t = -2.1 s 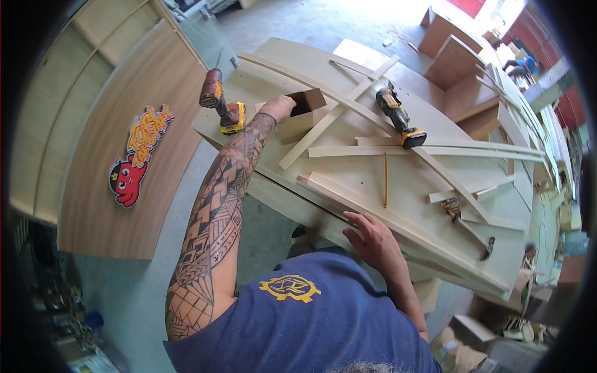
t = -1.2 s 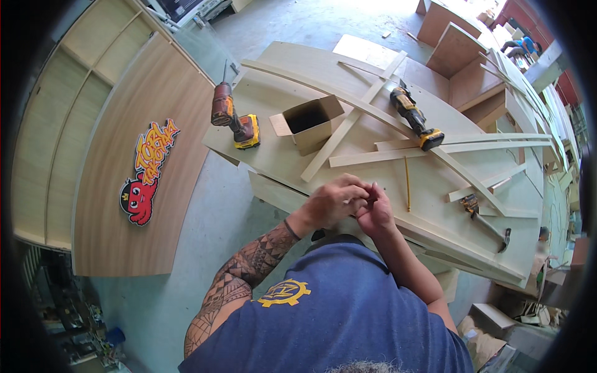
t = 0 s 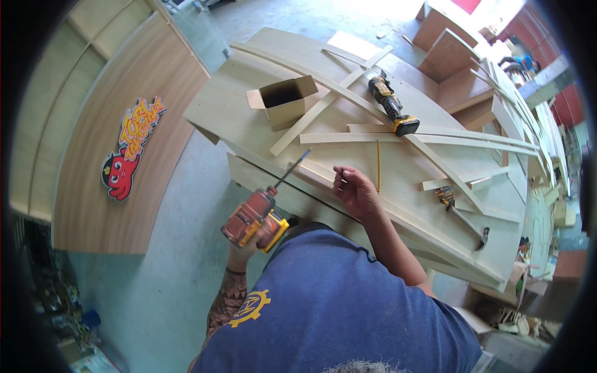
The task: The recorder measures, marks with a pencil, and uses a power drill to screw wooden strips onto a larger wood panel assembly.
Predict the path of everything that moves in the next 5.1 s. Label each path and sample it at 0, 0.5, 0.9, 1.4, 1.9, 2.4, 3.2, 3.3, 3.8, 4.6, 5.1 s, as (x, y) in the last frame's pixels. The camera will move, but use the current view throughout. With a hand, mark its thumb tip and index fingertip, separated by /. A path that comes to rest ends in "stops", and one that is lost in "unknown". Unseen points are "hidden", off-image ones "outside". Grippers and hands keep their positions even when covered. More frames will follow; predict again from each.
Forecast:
red and yellow cordless drill: (254, 222) (299, 268) (298, 274) (277, 262) (280, 252) (286, 248) (286, 248) (287, 247) (292, 245) (276, 246) (274, 267)
small dark screw: hidden (343, 187) (340, 198) (306, 181) (303, 183) (308, 180) (310, 180) (311, 179) hidden hidden hidden
left hand: (264, 225)/(261, 219) (311, 265)/(308, 262) (310, 272)/(307, 273) (287, 258)/(289, 251) (285, 249)/(289, 244) (290, 243)/(296, 240) (294, 245)/(299, 242) (296, 246)/(300, 244) (300, 242)/(305, 241) (284, 243)/(291, 239) (281, 270)/(287, 262)
right hand: (347, 173)/(341, 170) (346, 185)/(342, 185) (344, 195)/(339, 195) (337, 184)/(332, 186) (325, 181)/(329, 167) (328, 180)/(332, 167) unknown

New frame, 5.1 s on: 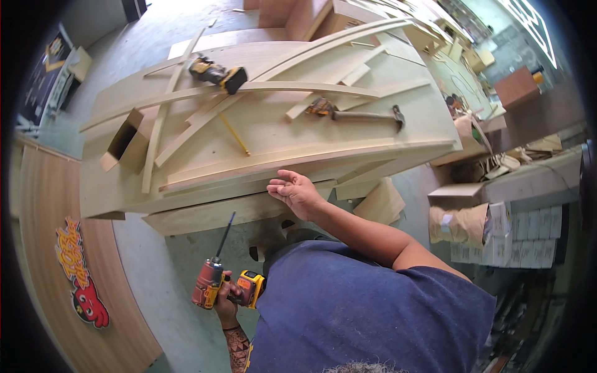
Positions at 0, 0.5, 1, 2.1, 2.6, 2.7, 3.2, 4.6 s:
red and yellow cordless drill: (218, 285) (286, 257) (341, 244) (334, 261) (333, 263) (334, 259) (347, 228) (357, 218)
small dark screw: hidden (322, 174) (363, 170) (321, 188) (315, 193) (318, 188) (337, 161) (343, 155)
left hand: (225, 283)/(227, 273) (299, 256)/(292, 250) (352, 241)/(346, 240) (342, 254)/(335, 248) (340, 255)/(335, 249) (342, 252)/(336, 246) (355, 221)/(349, 216) (367, 212)/(363, 211)
right hand: (277, 187)/(277, 173) (328, 161)/(318, 160) (364, 159)/(355, 158) (372, 151)/(366, 138) (339, 148)/(333, 133) (345, 148)/(339, 133) (350, 150)/(346, 137) (353, 152)/(346, 139)

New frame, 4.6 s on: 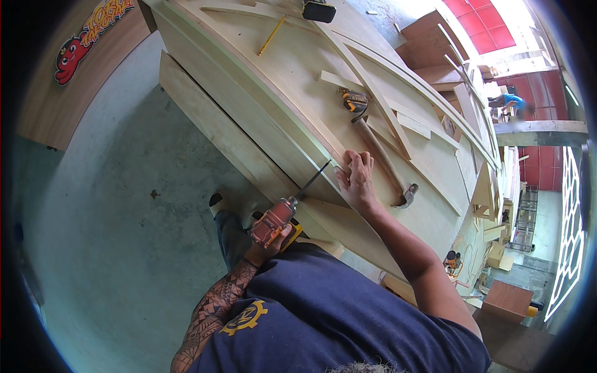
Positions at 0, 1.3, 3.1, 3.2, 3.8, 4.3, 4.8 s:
red and yellow cordless drill: (275, 223) (243, 212) (136, 199) (135, 191) (137, 101) (149, 127) (156, 143)
small dark screw: hidden hidden hidden hidden (206, 32) (227, 69) (227, 80)
left hand: (289, 230)/(287, 225) (256, 212)/(259, 205) (145, 197)/(143, 202) (144, 189)/(141, 191) (149, 101)/(149, 102) (160, 130)/(165, 123) (166, 146)/(174, 140)
right hand: (340, 171)/(348, 152) (335, 165)/(345, 148) outside outside (211, 29)/(208, 31) (234, 63)/(231, 65) (220, 83)/(223, 85)

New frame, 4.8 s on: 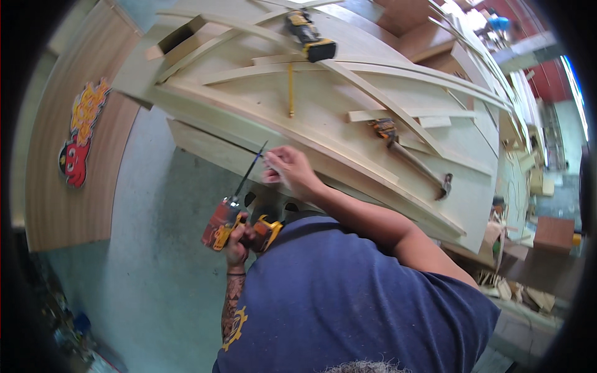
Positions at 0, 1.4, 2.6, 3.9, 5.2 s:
red and yellow cordless drill: (229, 225) (244, 211) (246, 201) (227, 52) (221, 28)
small dark screw: (265, 145) (275, 132) hidden hidden hidden
left hand: (240, 225)/(243, 215) (260, 206)/(264, 205) (261, 197)/(265, 196) (243, 43)/(232, 30) (232, 28)/(230, 26)
right hand: (266, 158)/(267, 156) (299, 141)/(304, 123) (299, 143)/(302, 125) (456, 344)/(455, 336) (347, 206)/(351, 205)

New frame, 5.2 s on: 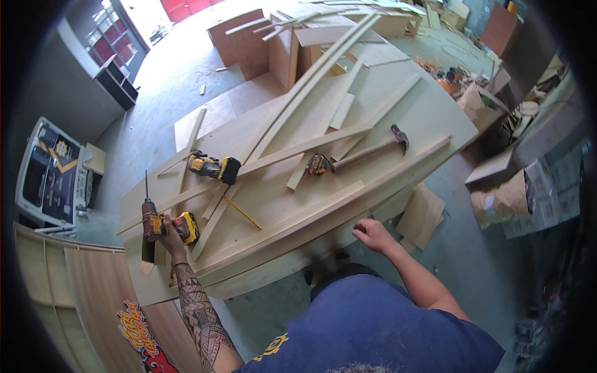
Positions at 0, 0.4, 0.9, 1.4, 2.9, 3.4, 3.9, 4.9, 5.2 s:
left hand: (166, 216)/(164, 214) (189, 238)/(169, 247) (398, 190)/(390, 170) (385, 148)/(372, 137) (432, 129)/(421, 126) (447, 92)/(438, 95) (451, 112)/(443, 114) (376, 25)/(374, 27) (326, 17)/(324, 23)
right hand: (354, 233)/(357, 228) (407, 284)/(410, 285) (445, 252)/(443, 253) (451, 289)/(447, 292) unknown

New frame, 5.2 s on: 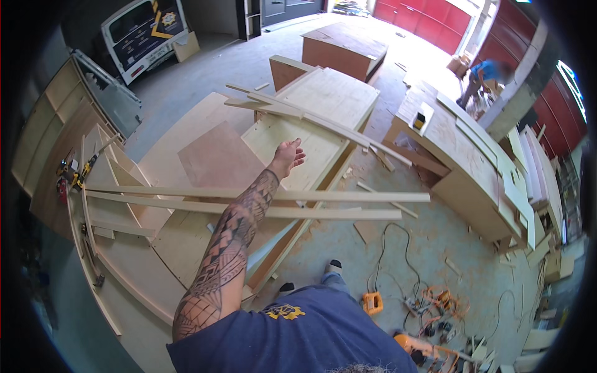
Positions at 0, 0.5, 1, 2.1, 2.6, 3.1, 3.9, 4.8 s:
short plywood strip: (261, 107) (265, 114) (198, 159) (123, 313) (107, 290) (111, 282) stops
left hand: (298, 138)/(297, 145) (289, 115)/(290, 118) (242, 215)/(235, 206) (158, 351)/(148, 353) (136, 332)/(123, 332) outside unknown
right hand: (360, 305)/(359, 304) (373, 220)/(368, 221) (336, 237)/(329, 241) (219, 360)/(214, 358) outside outside outside/(211, 367) (78, 334)/(79, 331)

